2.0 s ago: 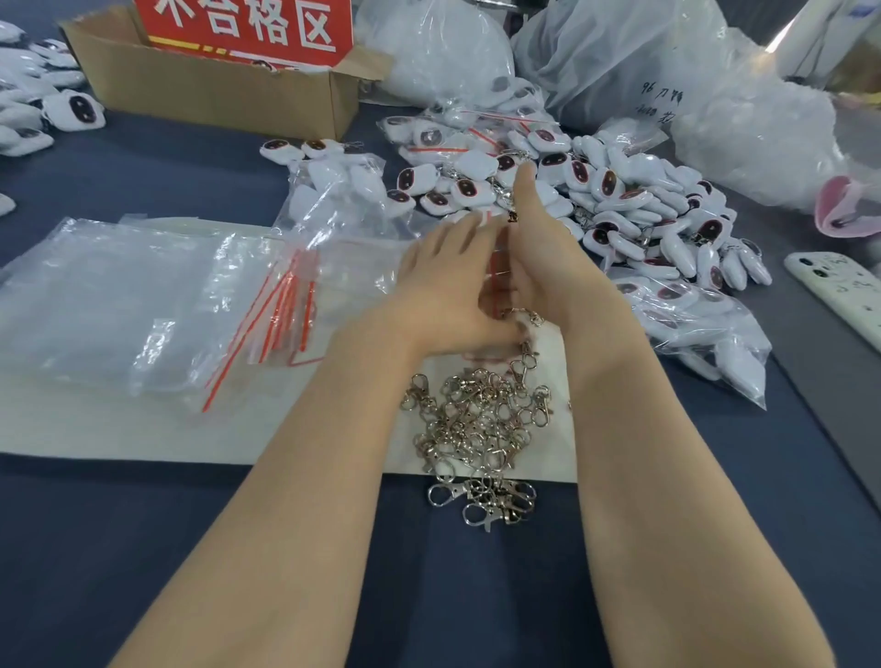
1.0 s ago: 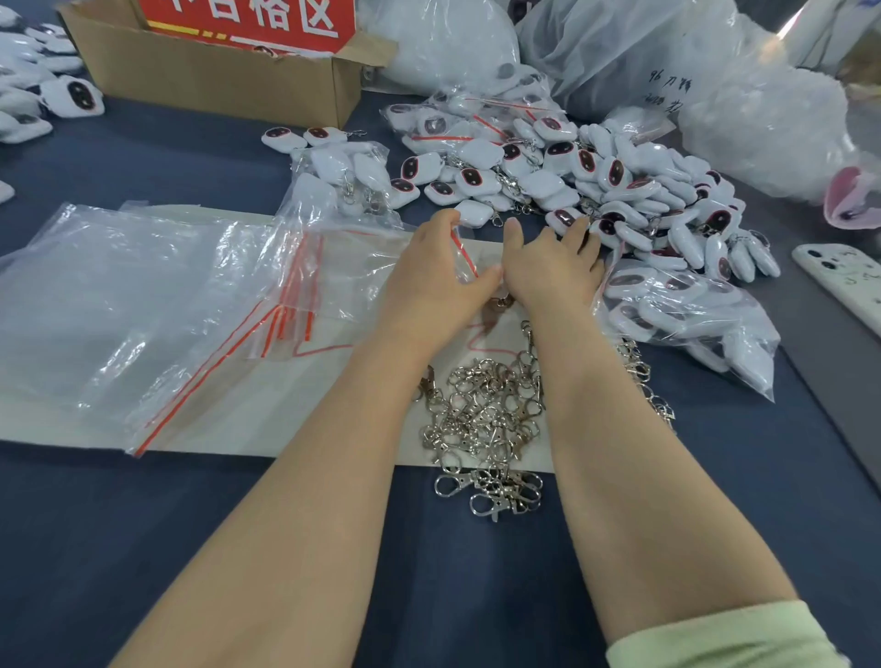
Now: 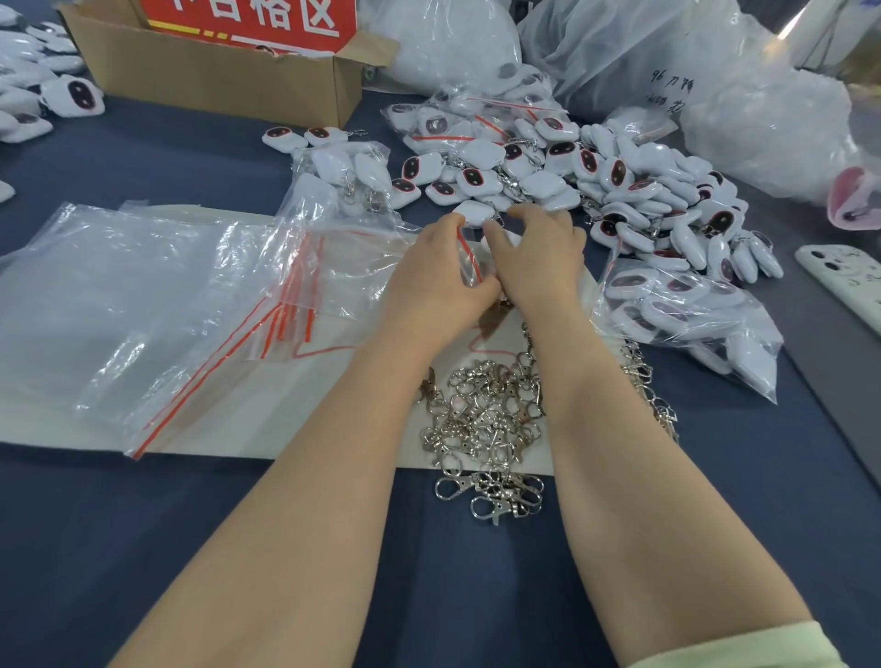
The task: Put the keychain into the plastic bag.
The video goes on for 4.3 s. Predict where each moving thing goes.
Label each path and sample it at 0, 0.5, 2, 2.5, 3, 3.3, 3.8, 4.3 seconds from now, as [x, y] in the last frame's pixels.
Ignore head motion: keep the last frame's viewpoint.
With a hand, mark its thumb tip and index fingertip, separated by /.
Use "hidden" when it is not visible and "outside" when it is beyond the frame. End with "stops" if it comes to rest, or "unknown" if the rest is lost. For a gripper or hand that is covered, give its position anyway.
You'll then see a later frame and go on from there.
white robot-face keychain: [507, 237] [544, 197] [496, 202] [494, 205] [494, 205] [495, 204] [500, 210] [499, 210]
right hand: [492, 221]/[510, 213] [558, 184]/[523, 191] [497, 188]/[480, 190] [471, 202]/[473, 201] [488, 194]/[472, 195] [495, 193]/[475, 196] [476, 203]/[472, 209] [479, 204]/[474, 209]

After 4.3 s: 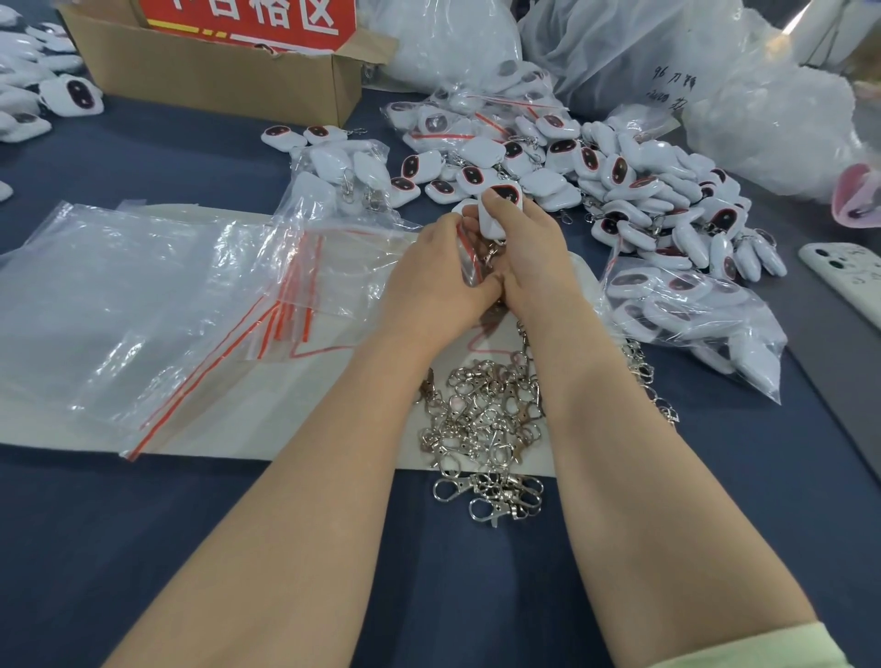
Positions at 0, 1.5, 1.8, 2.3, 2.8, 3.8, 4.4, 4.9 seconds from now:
right hand: [479, 203]/[474, 208] [471, 203]/[465, 203] [471, 202]/[466, 201] [484, 201]/[467, 195] [477, 209]/[467, 190] [474, 203]/[477, 207] [483, 197]/[478, 205] [468, 208]/[467, 200]

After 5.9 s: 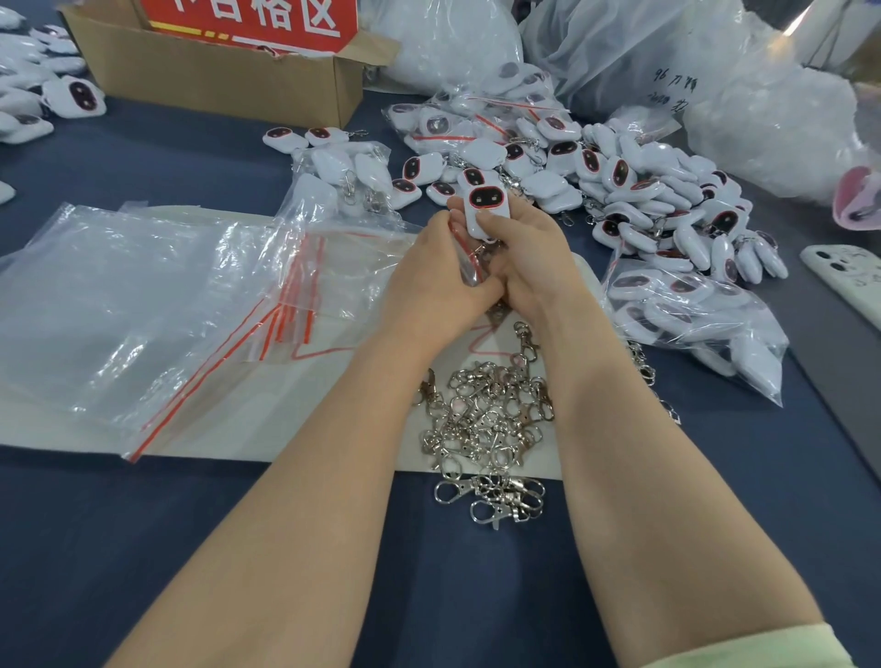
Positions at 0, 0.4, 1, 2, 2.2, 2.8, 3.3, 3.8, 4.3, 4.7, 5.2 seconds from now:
clear zip bag with red seal: [370, 271] [371, 270] [372, 272] [371, 270] [370, 270] [372, 270] [354, 235] [351, 235] [346, 233] stops
white robot-face keychain: [486, 211] [496, 198] [492, 208] [488, 206] [487, 199] [487, 207] [431, 237] [375, 267] stops
white robot-face keychain: hidden hidden hidden hidden hidden hidden hidden [477, 212] [482, 217] [518, 216] [513, 213]
left hand: [505, 272]/[472, 227] [505, 272]/[469, 211] [509, 266]/[457, 202] [505, 265]/[472, 213] [498, 272]/[467, 209] [497, 268]/[453, 198] [462, 262]/[458, 180] [454, 255]/[450, 204] [459, 259]/[459, 236] [469, 266]/[459, 236] [470, 265]/[458, 236]
right hand: [473, 223]/[459, 206] [486, 202]/[492, 188] [478, 201]/[475, 201] [481, 215]/[467, 196] [475, 216]/[471, 183] [497, 191]/[492, 206] [461, 250]/[437, 240] [525, 225]/[492, 211] [485, 242]/[480, 223] [508, 204]/[527, 200] [497, 200]/[493, 201]

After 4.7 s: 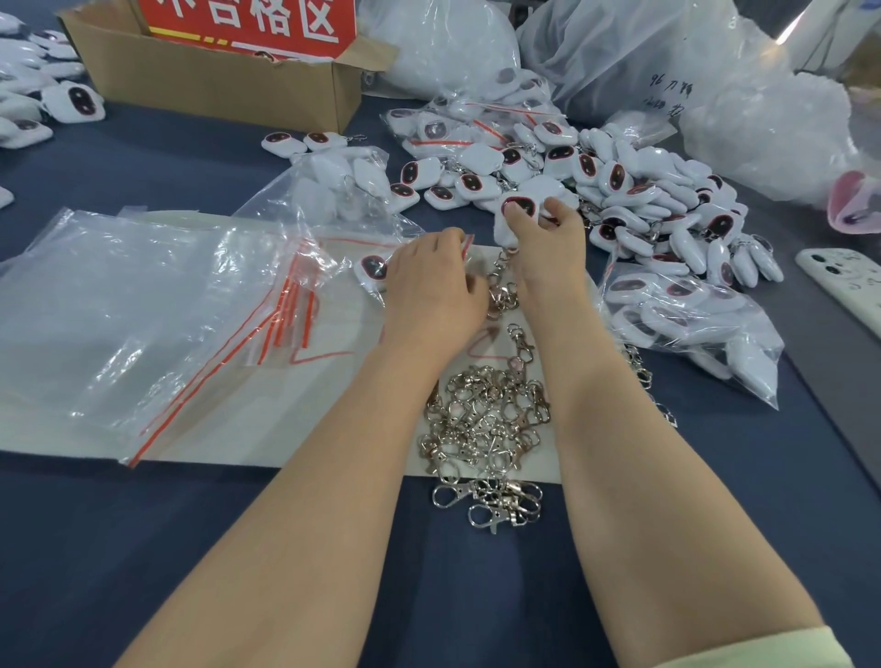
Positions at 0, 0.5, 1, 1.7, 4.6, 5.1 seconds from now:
white robot-face keychain: [373, 271] [372, 271] [372, 272] [372, 272] [354, 271] [358, 274]
white robot-face keychain: [515, 220] [510, 217] [490, 220] [482, 210] [338, 232] [336, 236]
left hand: [467, 270]/[457, 240] [467, 269]/[456, 239] [465, 270]/[456, 247] [469, 267]/[454, 243] [445, 202]/[455, 200] [452, 244]/[441, 253]
right hand: [505, 208]/[524, 204] [494, 205]/[490, 206] [494, 204]/[477, 206] [469, 233]/[460, 195] unknown

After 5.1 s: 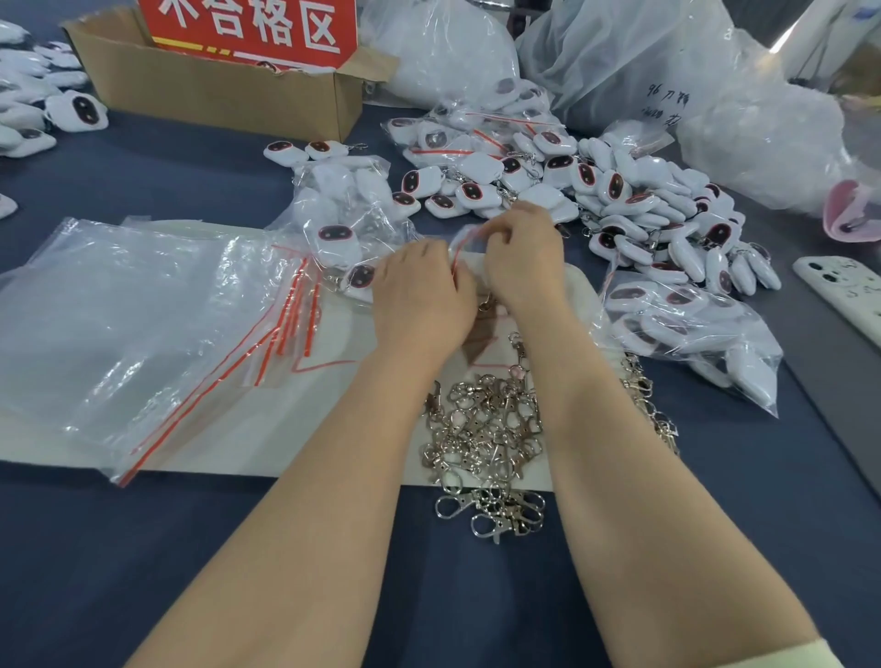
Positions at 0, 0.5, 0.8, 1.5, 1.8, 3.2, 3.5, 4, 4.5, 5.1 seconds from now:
white robot-face keychain: [478, 196] [478, 196] [478, 196] [478, 196] [473, 210] [506, 228] [514, 220] [502, 216] [493, 213] [498, 194]
left hand: [453, 253]/[442, 262] [452, 246]/[442, 258] [451, 245]/[440, 257] [452, 247]/[440, 261] [448, 251]/[440, 259] [465, 268]/[465, 238] [470, 268]/[464, 239] [472, 270]/[467, 252] [472, 270]/[466, 255] [443, 259]/[448, 235]
right hand: [506, 236]/[479, 234] [472, 238]/[469, 222] [463, 239]/[463, 231] [471, 229]/[469, 222] [453, 239]/[449, 209] [503, 201]/[505, 216] [531, 193]/[506, 214] [486, 202]/[483, 203] [497, 197]/[477, 199] [489, 192]/[482, 200]

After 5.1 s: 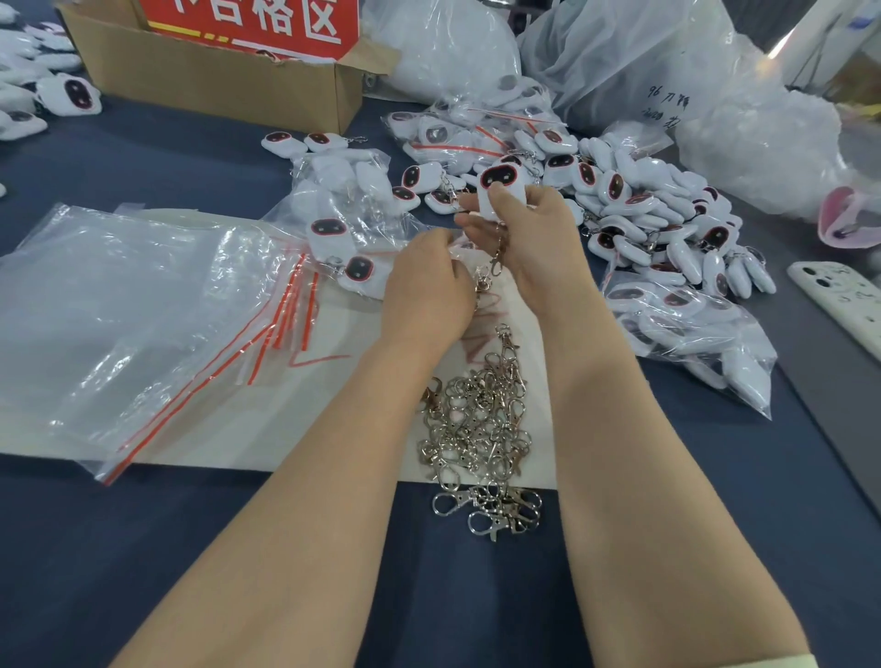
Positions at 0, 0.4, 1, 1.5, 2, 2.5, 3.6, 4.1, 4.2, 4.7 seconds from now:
white robot-face keychain: [501, 190] [472, 225] [379, 242] stops
white robot-face keychain: [480, 226] [480, 226] [480, 226] [480, 226] [520, 226] [531, 204] [504, 209] [498, 214] [498, 214] [501, 200]
left hand: [443, 254]/[448, 230] [436, 240]/[447, 192] [448, 221]/[459, 178] [456, 244]/[459, 219] [464, 246]/[466, 227] [466, 246]/[466, 229] [467, 244]/[465, 228] [465, 244]/[466, 226] [464, 245]/[466, 228] [452, 258]/[464, 226]
right hand: [491, 187]/[484, 196] [457, 233]/[475, 257] [440, 238]/[425, 239] [482, 249]/[466, 251] [510, 214]/[519, 203] [536, 200]/[545, 202] [486, 195]/[487, 197] [503, 205]/[477, 206] [502, 205]/[479, 206] [490, 208]/[498, 197]

